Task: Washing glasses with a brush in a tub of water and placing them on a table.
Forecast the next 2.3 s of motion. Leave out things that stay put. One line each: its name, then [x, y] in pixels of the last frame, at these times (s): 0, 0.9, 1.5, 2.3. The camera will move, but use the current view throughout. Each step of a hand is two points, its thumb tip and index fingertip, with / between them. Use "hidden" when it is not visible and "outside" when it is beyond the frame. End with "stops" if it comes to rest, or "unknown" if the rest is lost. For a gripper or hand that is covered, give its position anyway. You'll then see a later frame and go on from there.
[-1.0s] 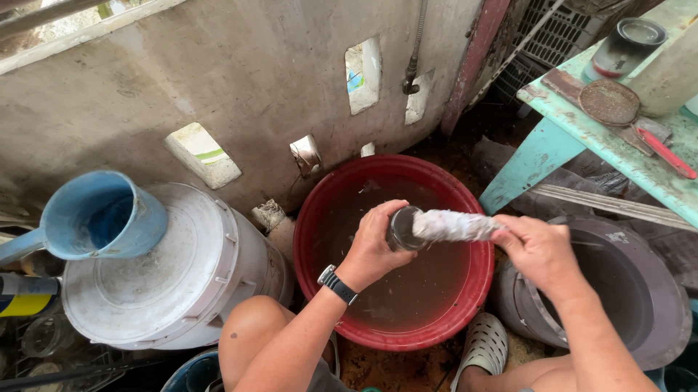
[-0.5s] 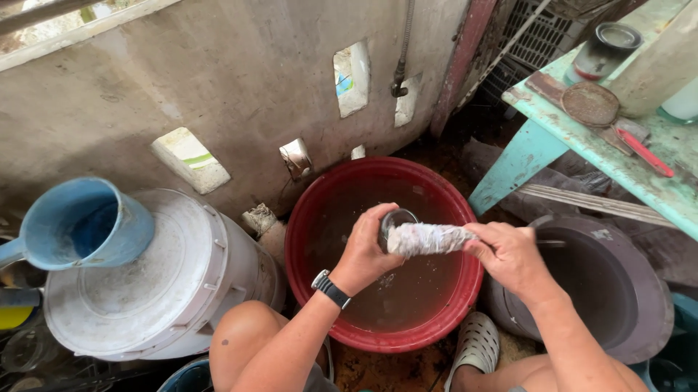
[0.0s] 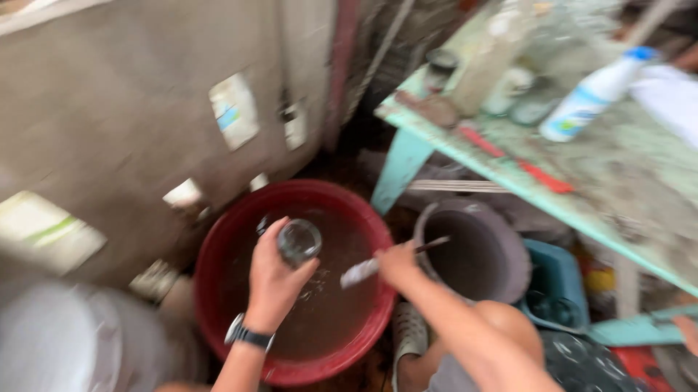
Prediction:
small clear glass jar: [298, 242] [275, 245] [294, 234] [294, 252]
cloth-wrapped bottle brush: [366, 269] [365, 219] [333, 241] [347, 232]
left hand: [313, 260]/[284, 217] [294, 262]/[261, 227] [315, 256]/[283, 218] [317, 270]/[292, 227]
right hand: [380, 261]/[381, 260] [382, 218]/[388, 226] [359, 238]/[355, 241] [366, 233]/[360, 228]

